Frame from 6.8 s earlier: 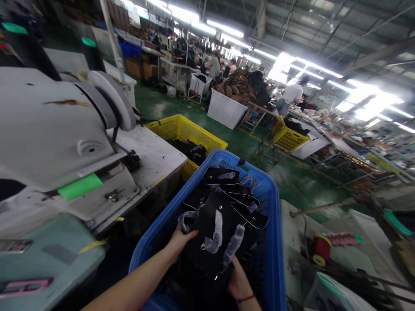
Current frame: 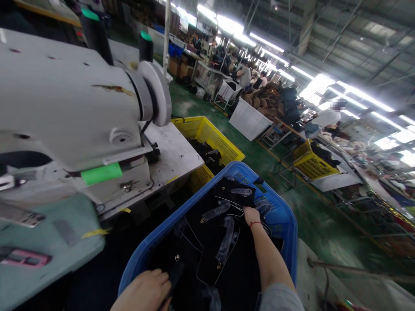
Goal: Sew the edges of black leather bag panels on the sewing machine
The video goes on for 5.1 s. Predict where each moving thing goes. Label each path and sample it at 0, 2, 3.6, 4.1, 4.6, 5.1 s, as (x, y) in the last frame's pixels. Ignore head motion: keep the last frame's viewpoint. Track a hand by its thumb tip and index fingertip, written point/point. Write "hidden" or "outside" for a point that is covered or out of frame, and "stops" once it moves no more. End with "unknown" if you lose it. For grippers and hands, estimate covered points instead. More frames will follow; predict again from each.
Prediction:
stack of black leather panels with handles: hidden hidden (206, 246) (203, 234) stops

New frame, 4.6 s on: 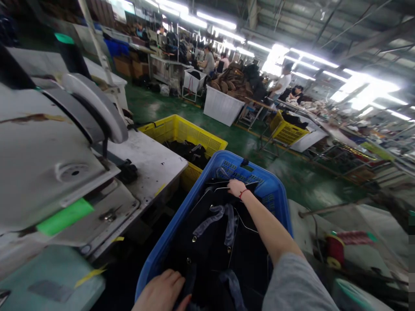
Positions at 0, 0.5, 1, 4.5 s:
right hand: (228, 188)/(229, 185) (253, 224)/(246, 213) (237, 203)/(235, 201) unknown

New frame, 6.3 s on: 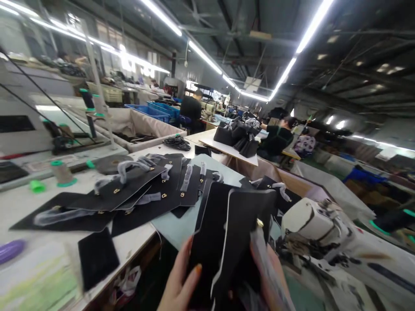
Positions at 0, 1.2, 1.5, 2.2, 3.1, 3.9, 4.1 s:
stack of black leather panels with handles: (227, 246) (206, 205) stops
black leather panel with wrapped handle: hidden (209, 196) (208, 201) (212, 252) (275, 291) (239, 294) (239, 285)
left hand: (194, 264)/(192, 237) (200, 211)/(195, 200) (195, 217)/(192, 206) unknown

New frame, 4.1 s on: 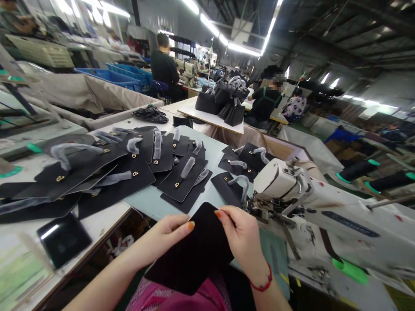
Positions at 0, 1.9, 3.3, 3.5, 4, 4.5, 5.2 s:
black leather panel with wrapped handle: (193, 249) (195, 263) (227, 252) (225, 238) (232, 197) (235, 190) (235, 195)
left hand: (191, 229)/(191, 239) (169, 225)/(158, 247) (213, 294)/(221, 276) (224, 262)/(230, 259) (232, 218)/(228, 216) (239, 200)/(234, 198) (241, 198)/(236, 195)

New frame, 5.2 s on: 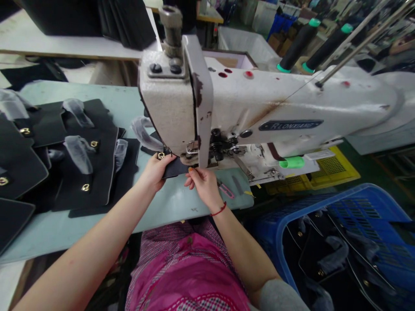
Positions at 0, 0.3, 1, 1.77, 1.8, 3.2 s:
black leather panel with wrapped handle: (167, 155) (168, 155) (165, 153) (163, 152) (163, 152) (146, 186)
left hand: (178, 154)/(174, 152) (178, 163)/(178, 163) (178, 163)/(178, 163) (177, 161)/(177, 162) (177, 161)/(176, 162) (188, 180)/(187, 174)
right hand: (189, 168)/(186, 178) (189, 169)/(186, 178) (187, 168)/(182, 181) (184, 165)/(176, 178) (184, 164)/(176, 178) (190, 164)/(197, 183)

